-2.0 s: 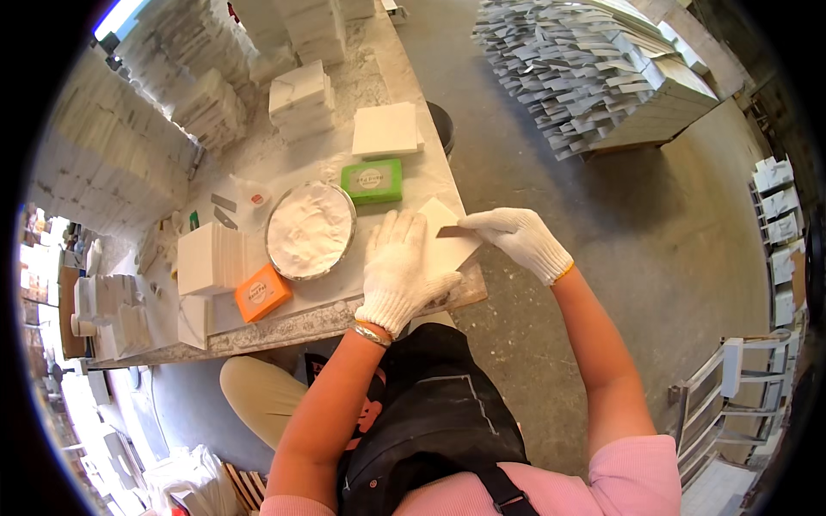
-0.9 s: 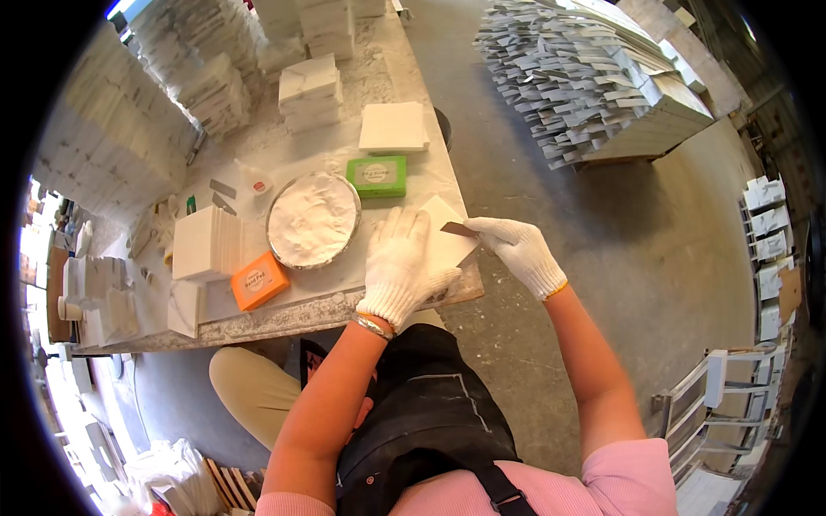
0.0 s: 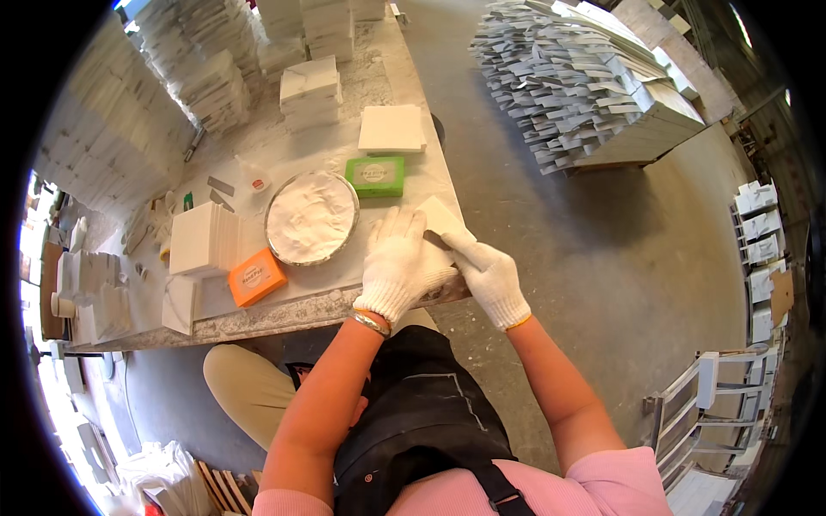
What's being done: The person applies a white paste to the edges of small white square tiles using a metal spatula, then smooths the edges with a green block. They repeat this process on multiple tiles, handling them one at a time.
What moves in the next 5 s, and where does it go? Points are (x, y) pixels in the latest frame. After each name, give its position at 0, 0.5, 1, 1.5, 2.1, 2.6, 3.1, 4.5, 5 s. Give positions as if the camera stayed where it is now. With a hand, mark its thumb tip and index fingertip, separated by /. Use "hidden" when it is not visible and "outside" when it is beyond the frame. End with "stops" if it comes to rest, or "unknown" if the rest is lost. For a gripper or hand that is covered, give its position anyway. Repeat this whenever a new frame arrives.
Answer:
white square marble tile: (434, 233) (434, 234) (433, 237) (433, 237) (433, 237) (433, 237) (433, 237) (355, 347) (350, 360)
flat metal spatula blade: (441, 244) (442, 264) (465, 272) (534, 335) (498, 324) (471, 316) (484, 317) (331, 224) (347, 225)
left hand: (450, 270)/(423, 216) (439, 266)/(413, 211) (471, 294)/(453, 263) (514, 337)/(500, 293) (505, 356)/(495, 329) (486, 329)/(489, 321) (478, 328)/(472, 322) (328, 374)/(374, 323) (335, 372)/(365, 347)
right hand: (459, 255)/(449, 237) (462, 267)/(452, 252) (485, 303)/(483, 258) (542, 325)/(548, 284) (532, 324)/(536, 289) (497, 344)/(499, 301) (500, 342)/(502, 304) (345, 220)/(351, 214) (304, 181)/(306, 177)

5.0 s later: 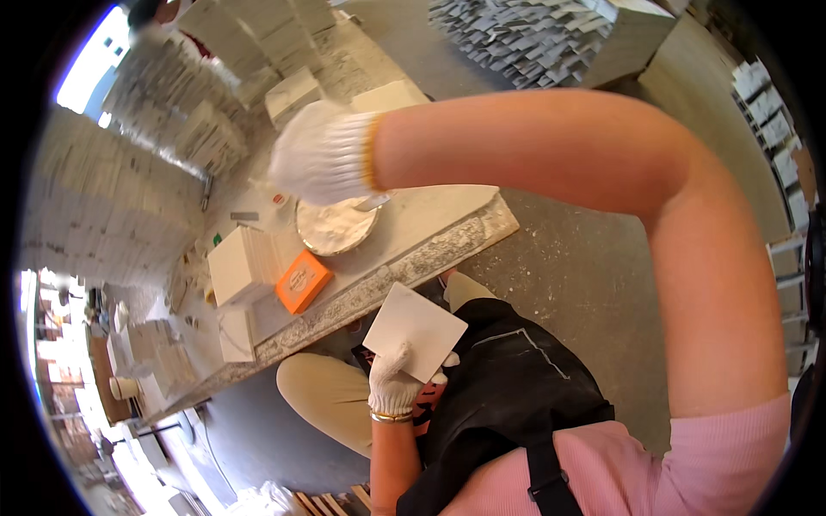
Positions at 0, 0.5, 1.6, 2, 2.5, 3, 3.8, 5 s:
white square marble tile: (414, 333) (427, 343) (416, 341) (430, 298) (451, 224) (469, 194) stops
green sanding block: (387, 152) (387, 152) (387, 152) (389, 155) (460, 134) (533, 173) (516, 203) (509, 170)
left hand: (402, 349)/(426, 318) (413, 359)/(436, 331) (405, 355)/(427, 321) (425, 300)/(439, 279) (453, 218)/(450, 218) (475, 188)/(448, 178) (488, 231)/(459, 173) (489, 227)/(462, 172)
right hand: (320, 176)/(320, 173) (211, 189)/(209, 183) (291, 146)/(307, 141) (417, 168)/(398, 142) (465, 150)/(467, 123) (541, 164)/(527, 152) (511, 208)/(514, 181) (505, 177)/(509, 150)

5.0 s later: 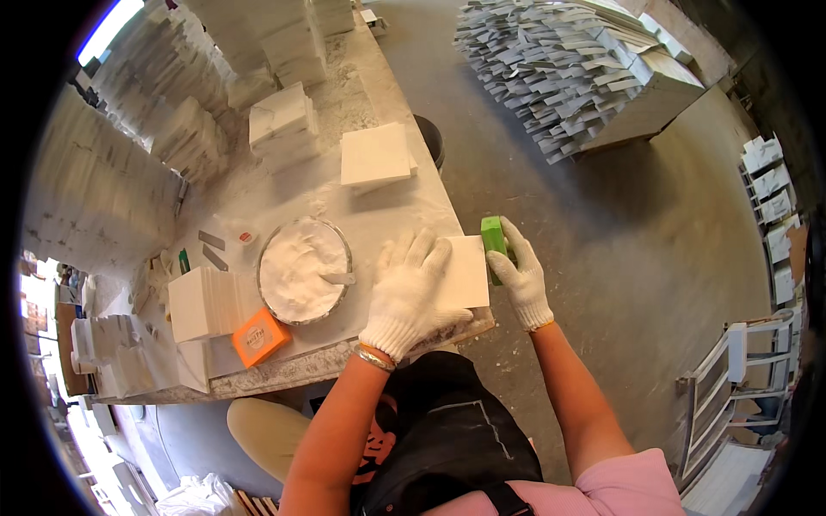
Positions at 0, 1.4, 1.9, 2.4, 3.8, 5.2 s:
white square marble tile: (449, 273) (446, 273) (454, 267) (460, 273) stops
green sanding block: (496, 248) (511, 257) (538, 271) (504, 264) (505, 255) (508, 267)
left hand: (461, 310)/(443, 246) (461, 309)/(433, 246) (452, 305)/(461, 262) (468, 307)/(466, 253) stops
right hand: (490, 256)/(501, 222) (508, 253)/(513, 233) (548, 266)/(537, 244) (504, 269)/(507, 236) (505, 252)/(505, 227) (506, 270)/(514, 239)

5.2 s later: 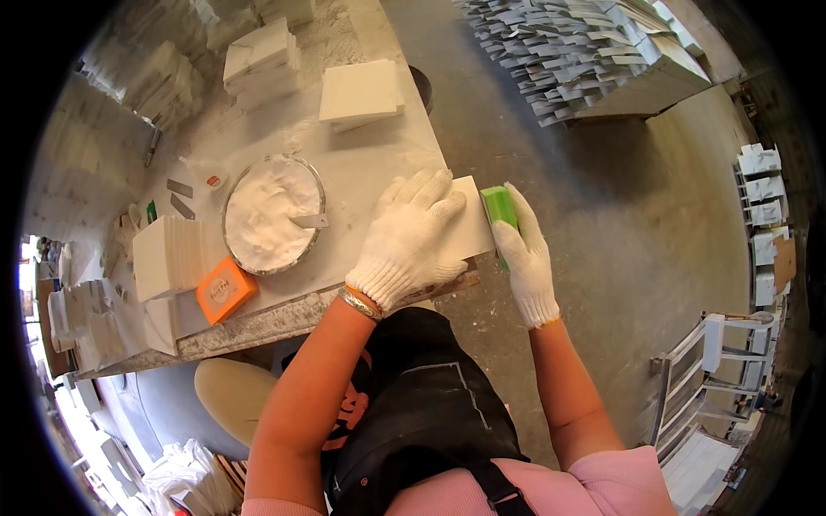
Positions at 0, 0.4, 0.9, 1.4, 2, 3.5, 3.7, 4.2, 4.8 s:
white square marble tile: (449, 223) (448, 222) (456, 222) (447, 222) (422, 280) (423, 356) (425, 344) (444, 356) (447, 371)
green sanding block: (501, 219) (495, 209) (500, 209) (495, 216) (417, 159) (351, 191) stops
left hand: (455, 256)/(457, 200) (457, 253)/(459, 200) (458, 253)/(464, 200) (454, 255)/(455, 195) (440, 313)/(410, 244) (450, 376)/(400, 336) (455, 383)/(398, 314) (460, 409)/(428, 318) (431, 395)/(374, 317)
right hand: (499, 223)/(508, 191) (489, 213)/(500, 180) (502, 211)/(498, 186) (491, 225)/(502, 188) (428, 154)/(426, 126) (477, 360)/(436, 330) (469, 398)/(471, 309) (515, 313)/(487, 284) (476, 376)/(456, 341)

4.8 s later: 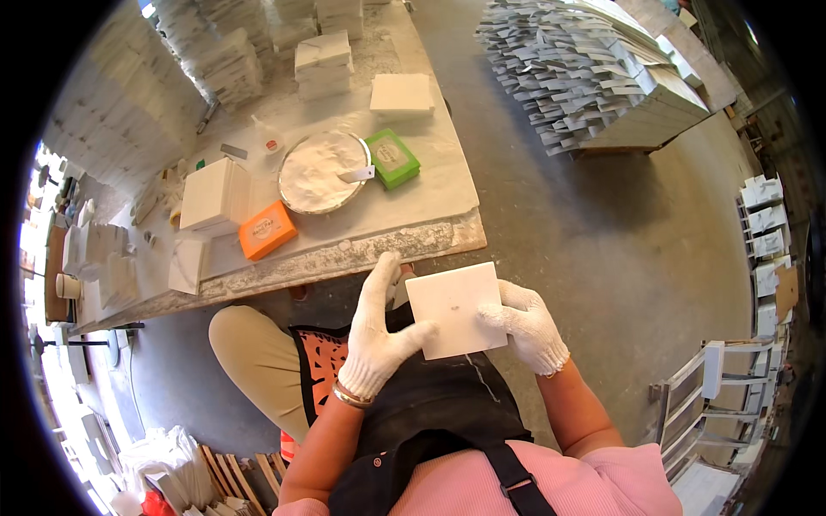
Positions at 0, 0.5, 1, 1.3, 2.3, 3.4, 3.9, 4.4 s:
white square marble tile: (457, 310) (450, 315) (451, 314) (449, 305) (454, 279) (414, 302) (411, 301) (406, 309)
left hand: (442, 331)/(398, 259) (437, 326)/(438, 304) (421, 307)/(437, 300) (397, 286)/(422, 278) (422, 335)/(437, 315) (389, 312)/(399, 292) (385, 311)/(399, 291) (384, 317)/(412, 298)
right hand: (483, 310)/(466, 289) (494, 272)/(475, 276) (481, 284)/(463, 287) (473, 281)/(456, 280) (486, 262)/(468, 258) (487, 269)/(457, 289) (480, 283)/(450, 290) (449, 314)/(430, 300)

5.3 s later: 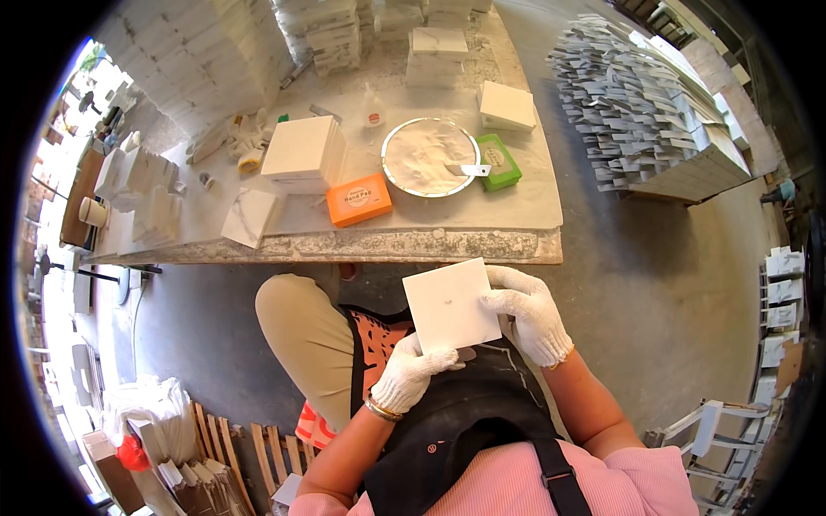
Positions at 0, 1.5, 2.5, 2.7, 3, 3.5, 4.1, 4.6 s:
white square marble tile: (452, 306) (427, 250) (424, 238) stops
left hand: (452, 353)/(459, 331) (411, 252)/(417, 238) (410, 240)/(412, 228) stops
right hand: (489, 294)/(469, 274) (483, 175)/(488, 154) (482, 167)/(473, 165) stops

